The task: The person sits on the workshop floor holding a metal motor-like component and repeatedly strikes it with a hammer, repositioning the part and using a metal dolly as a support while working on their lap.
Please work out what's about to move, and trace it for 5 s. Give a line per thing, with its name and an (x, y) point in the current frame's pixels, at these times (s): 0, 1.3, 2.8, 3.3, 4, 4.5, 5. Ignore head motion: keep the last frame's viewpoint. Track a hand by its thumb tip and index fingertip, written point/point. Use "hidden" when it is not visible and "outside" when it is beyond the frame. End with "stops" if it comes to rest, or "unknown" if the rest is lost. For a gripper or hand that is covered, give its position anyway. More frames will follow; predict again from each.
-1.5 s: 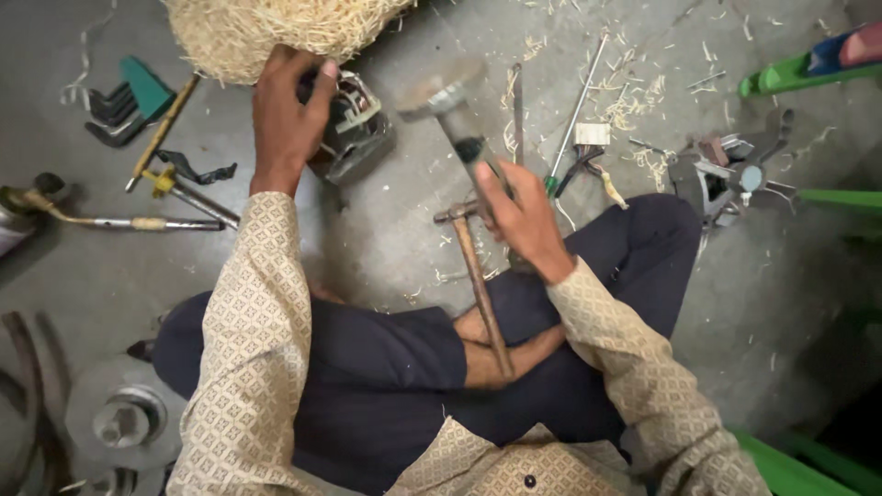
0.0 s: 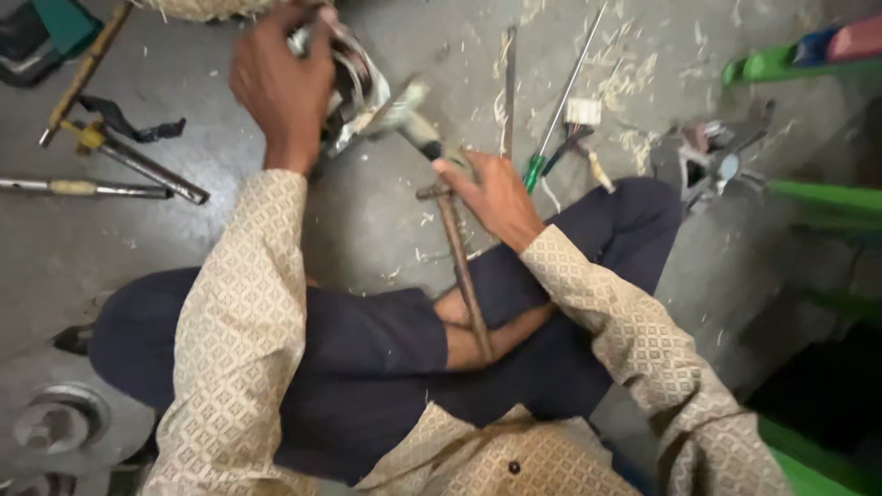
metal motor stator with copper windings: (345, 85) (360, 88) (370, 89) (380, 94) (396, 102) (395, 105) (393, 110)
steel shaft with round flange: (433, 149) (465, 167) (505, 108) (527, 126) (541, 139) (512, 174) (474, 172)
left hand: (329, 17)/(310, 16) (332, 23)/(311, 31) (372, 23)/(331, 26) unknown
right hand: (452, 157)/(467, 169) (450, 183)/(465, 199) (505, 127)/(523, 148) (518, 137)/(522, 173) (533, 160)/(529, 196) (503, 189)/(507, 213) (491, 186)/(502, 209)

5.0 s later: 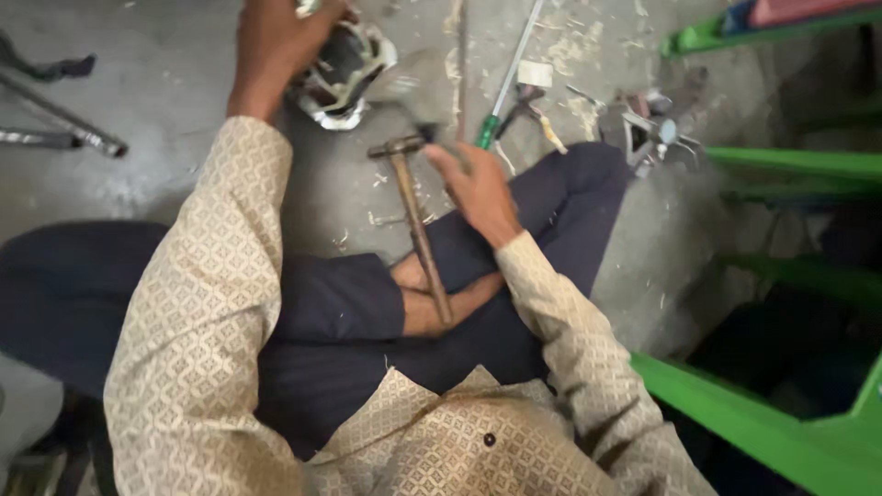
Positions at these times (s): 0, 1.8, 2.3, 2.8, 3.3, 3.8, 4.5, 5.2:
metal motor stator with copper windings: (340, 72) (335, 44) (342, 48) (339, 57) (338, 48) (359, 43) (313, 87) (315, 50)
steel shaft with round flange: (427, 134) (434, 133) (445, 125) (456, 116) (439, 150) (493, 148) (477, 139) (393, 126)
left hand: outside outside outside outside/(296, 3) (294, 88)/(312, 80) (377, 70)/(319, 74) (367, 48)/(299, 27) outside/(272, 25)
right hand: (445, 147)/(457, 174) (435, 141)/(457, 148) (445, 148)/(468, 145) (452, 139)/(470, 164) (445, 164)/(457, 187) (498, 157)/(479, 183) (482, 156)/(466, 180) (412, 143)/(424, 158)

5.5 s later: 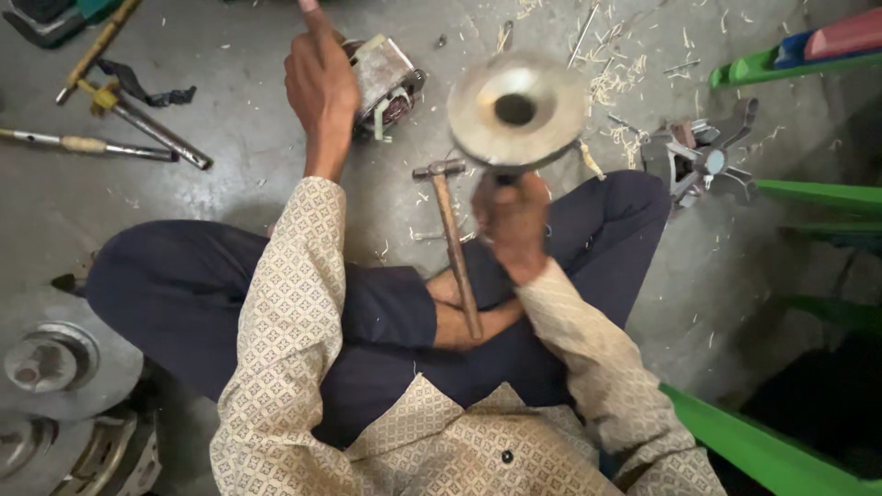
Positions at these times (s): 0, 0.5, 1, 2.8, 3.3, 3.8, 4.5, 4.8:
metal motor stator with copper windings: (382, 85) (372, 84) (369, 78) hidden hidden hidden (319, 57) (319, 57)
steel shaft with round flange: (510, 168) (460, 155) (456, 123) (532, 132) (443, 152) (412, 151) (511, 152) (503, 152)
left hand: (309, 9)/(339, 53) (288, 8)/(332, 52) (274, 1)/(312, 59) unknown
right hand: (488, 182)/(485, 199) (494, 149)/(481, 188) (468, 149)/(477, 169) (497, 149)/(483, 174) (436, 154)/(456, 162) (423, 167)/(442, 168) (503, 149)/(499, 184) (489, 151)/(491, 182)

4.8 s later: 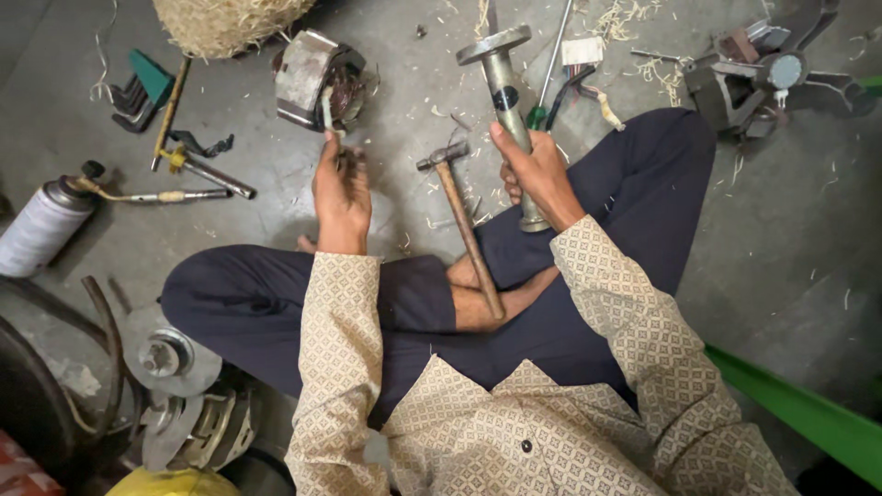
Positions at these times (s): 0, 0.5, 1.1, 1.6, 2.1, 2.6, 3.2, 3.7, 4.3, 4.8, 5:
metal motor stator with copper windings: (320, 83) (320, 83) (363, 189) (363, 193) (369, 192) (375, 186) (373, 187) (376, 189) (377, 195) (372, 189) (373, 187)
left hand: (328, 137)/(335, 134) (333, 126)/(342, 134) (343, 175)/(320, 171) (340, 203)/(341, 147) (339, 183)/(328, 164) (362, 173)/(334, 154) (373, 174)/(367, 128) (395, 166)/(393, 130) (415, 141)/(399, 144) (399, 147)/(372, 140) (385, 151)/(368, 133)
right hand: (495, 127)/(509, 157) (502, 123)/(516, 155) (490, 133)/(511, 158) (486, 135)/(511, 157) (490, 134)/(513, 158) (492, 132)/(513, 156) (487, 134)/(511, 158) (489, 141)/(508, 159) (495, 145)/(521, 164) (488, 142)/(512, 160) (483, 143)/(504, 160)

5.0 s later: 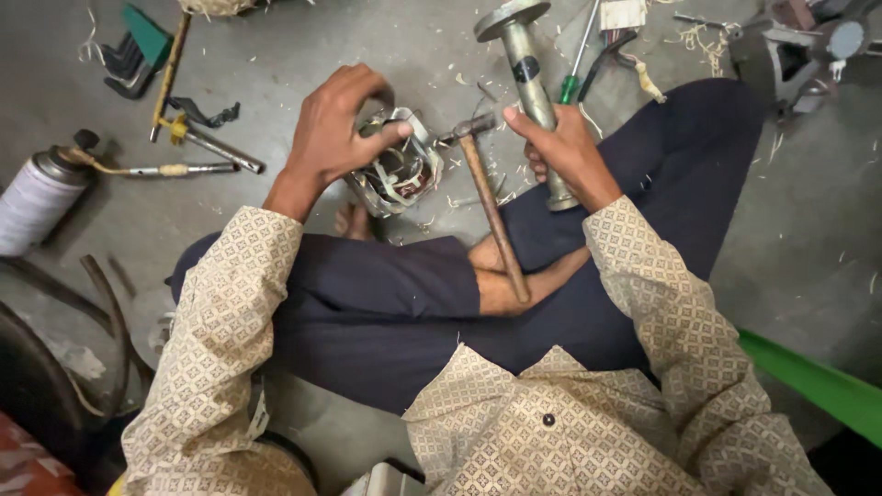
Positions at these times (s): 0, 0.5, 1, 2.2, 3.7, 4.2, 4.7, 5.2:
metal motor stator with copper windings: (393, 161) (392, 167) (389, 165) (408, 144) (380, 140) (380, 138) (357, 144) (362, 144)
steel shaft with round flange: (533, 96) (535, 96) (535, 96) (536, 98) (519, 112) (519, 107) (495, 117) (495, 117)
left hand: (405, 123)/(385, 102) (439, 81)/(407, 104) (374, 60)/(378, 79) (370, 91)/(369, 95) (340, 85)/(353, 91) (335, 79)/(355, 81) (322, 93)/(337, 106) (324, 96)/(341, 108)
right hand: (508, 114)/(528, 133) (509, 120)/(533, 138) (511, 116)/(532, 134) (510, 113)/(534, 130) (494, 123)/(510, 141) (498, 123)/(513, 143) (596, 242)/(671, 189) (583, 256)/(657, 212)

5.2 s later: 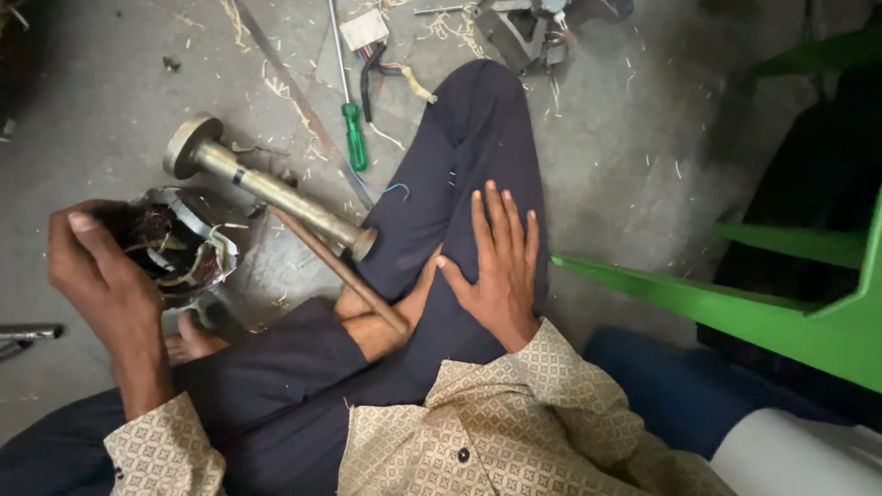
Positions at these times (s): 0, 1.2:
left hand: (81, 227)/(117, 225) (555, 290)/(522, 222)
right hand: (442, 258)/(482, 194) (552, 295)/(550, 282)

